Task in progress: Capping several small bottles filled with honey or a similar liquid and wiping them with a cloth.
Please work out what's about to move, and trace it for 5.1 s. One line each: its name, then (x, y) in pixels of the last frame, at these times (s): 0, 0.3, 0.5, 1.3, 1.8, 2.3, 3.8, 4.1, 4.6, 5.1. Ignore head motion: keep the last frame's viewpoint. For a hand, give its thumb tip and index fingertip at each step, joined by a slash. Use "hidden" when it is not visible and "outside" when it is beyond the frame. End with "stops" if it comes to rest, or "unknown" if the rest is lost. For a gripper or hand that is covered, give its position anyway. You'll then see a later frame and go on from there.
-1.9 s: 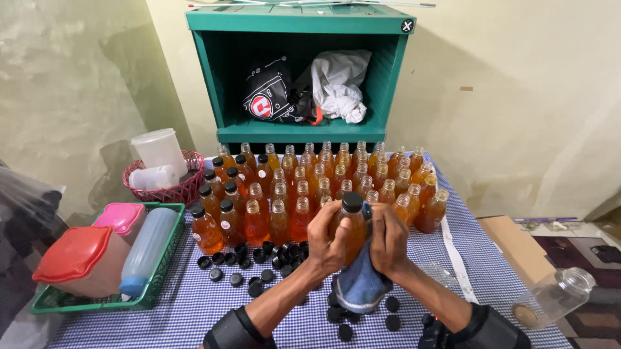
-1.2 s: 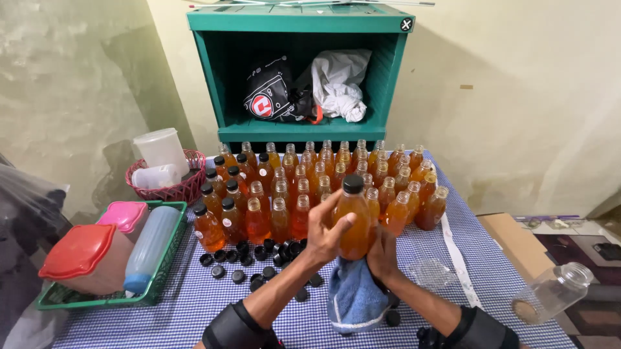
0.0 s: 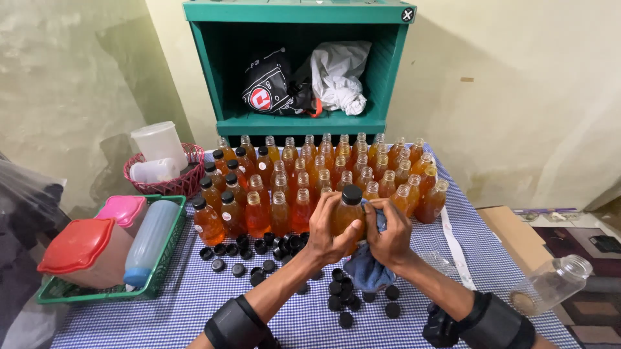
capped amber honey bottle: (348, 219) (351, 209) (355, 206) (348, 198) (345, 226) (337, 243) stops
blue wiping cloth: (370, 264) (375, 263) (384, 260) (413, 256) (389, 249) (383, 251) stops
small round white sticker: hidden hidden hidden hidden hidden hidden hidden hidden (406, 216) (371, 225)
left hand: (359, 222)/(348, 195) (362, 212)/(351, 185) (365, 209)/(353, 183) (357, 194)/(344, 172) (357, 226)/(347, 201) (345, 241)/(333, 219) (342, 252)/(341, 227) (342, 247)/(339, 226) (341, 248)/(338, 225) (340, 252)/(336, 226)
right hand: (367, 206)/(371, 207) (371, 204)/(373, 207) (377, 202)/(378, 205) (376, 210)/(380, 205) (378, 213)/(383, 215) (435, 234)/(433, 233) (460, 245)/(460, 245) (455, 234)/(454, 236) (408, 214)/(400, 203) (376, 229)/(373, 226)

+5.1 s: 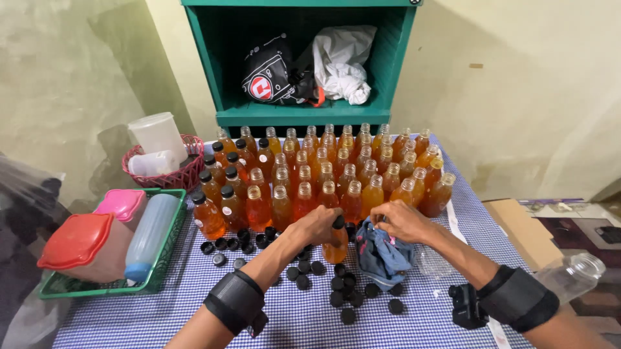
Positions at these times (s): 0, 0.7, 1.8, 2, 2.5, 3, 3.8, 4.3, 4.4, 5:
small round white sticker: (373, 222) (358, 224) hidden hidden hidden hidden hidden hidden hidden hidden
left hand: (341, 249)/(336, 222) (329, 225)/(335, 209) (334, 227)/(341, 221) (334, 229)/(340, 220) (335, 231)/(341, 221) (335, 230)/(341, 220) (337, 228)/(342, 217) (337, 229)/(343, 217) (337, 229)/(343, 217) (339, 233)/(335, 219)
right hand: (378, 226)/(375, 222) (357, 228)/(358, 216) (344, 239)/(352, 220) (344, 238)/(351, 221) (345, 237)/(349, 222) (345, 239)/(349, 224) (345, 242)/(341, 225) (345, 241)/(342, 225) (346, 236)/(342, 223) (383, 218)/(393, 218)

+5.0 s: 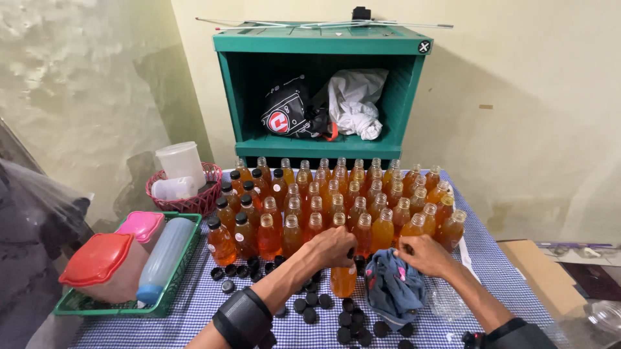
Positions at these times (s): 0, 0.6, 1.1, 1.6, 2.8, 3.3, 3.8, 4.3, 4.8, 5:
capped amber honey bottle: (343, 274) (338, 249) (296, 195) (277, 169) (276, 199) stops
small round white sticker: hidden (346, 242) (301, 181) (279, 158) (274, 197) hidden hidden hidden hidden hidden
left hand: (351, 265)/(348, 251) (342, 232)/(343, 225) (298, 173)/(298, 166) (275, 149)/(278, 144) (279, 185)/(283, 182) (276, 190)/(284, 190) (268, 195)/(289, 187) (284, 201)/(287, 193) (293, 214)/(286, 199) (291, 215)/(287, 201)
right hand: (396, 252)/(407, 253) (418, 265)/(417, 263) (410, 267)/(408, 262) (409, 267)/(407, 265) (407, 274)/(407, 272) (403, 271)/(404, 270) (402, 271)/(402, 268) (405, 270)/(405, 269) (410, 268)/(409, 265) (413, 266)/(414, 263)

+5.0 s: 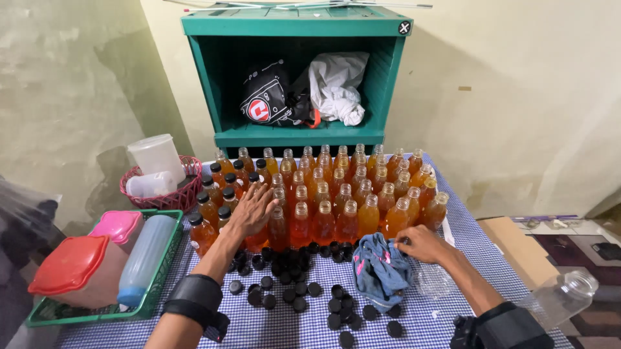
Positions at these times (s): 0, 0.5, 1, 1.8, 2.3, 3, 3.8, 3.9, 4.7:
red-orange honey bottle: hidden hidden hidden hidden hidden (244, 211) (256, 198) (258, 187) (323, 255)
left hand: (275, 202)/(270, 188) (271, 207)/(274, 196) (275, 204)/(272, 191) (276, 202)/(273, 185) (282, 213)/(275, 191) (253, 203)/(248, 185) (254, 178)/(258, 182) (256, 169)/(255, 171) (324, 238)/(322, 236)
right hand: (396, 245)/(397, 243) (396, 241)/(398, 236) (400, 246)/(400, 240) (402, 249)/(400, 245) (402, 251)/(401, 247) (403, 251)/(400, 247) (407, 253)/(406, 249) stops

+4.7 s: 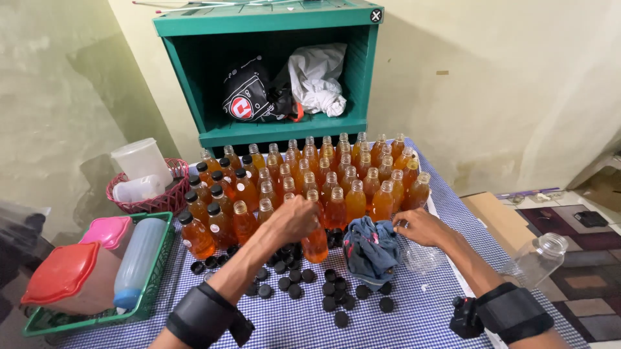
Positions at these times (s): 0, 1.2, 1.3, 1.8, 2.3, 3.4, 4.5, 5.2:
red-orange honey bottle: (313, 239) (318, 251) stops
black bottle cap: hidden hidden hidden hidden hidden hidden (283, 246) (323, 217)
left hand: (313, 222)/(310, 221) (286, 243)/(285, 241) (287, 260)/(289, 252) (287, 266)/(280, 260) (286, 266)/(279, 263) (282, 264)/(280, 262) (286, 252)/(277, 247) (319, 215)/(319, 213)
right hand: (396, 231)/(395, 225) (393, 230)/(393, 225) (393, 229)/(392, 225) (392, 230)/(391, 225) (392, 230)/(391, 226) (393, 232)/(390, 227) (383, 225)/(382, 221) (334, 225)/(322, 199)

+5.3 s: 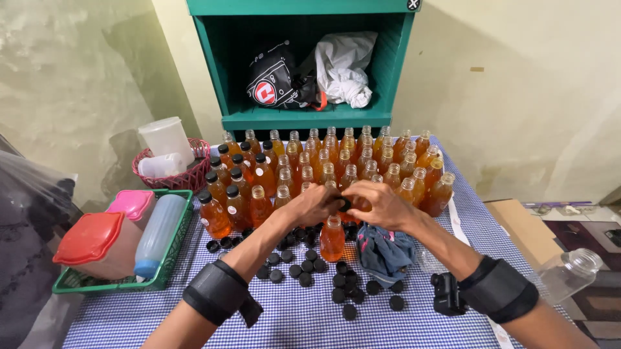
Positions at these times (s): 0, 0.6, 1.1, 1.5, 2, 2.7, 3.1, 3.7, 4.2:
black bottle cap: (344, 204) (343, 208) (333, 221) stops
left hand: (341, 204)/(342, 201) (332, 207)/(337, 197) (319, 235)/(324, 218) (323, 232)/(324, 225) (324, 234)/(323, 227) (324, 234)/(327, 227) (327, 234)/(328, 225) (300, 227)/(301, 212) (299, 239)/(302, 231)
right hand: (351, 213)/(343, 192) (347, 213)/(338, 199) (344, 224)/(326, 217) (338, 229)/(326, 222) (333, 226)/(336, 215) (331, 229)/(335, 214) (370, 214)/(373, 212) (386, 217)/(387, 215) (391, 219)/(391, 217)

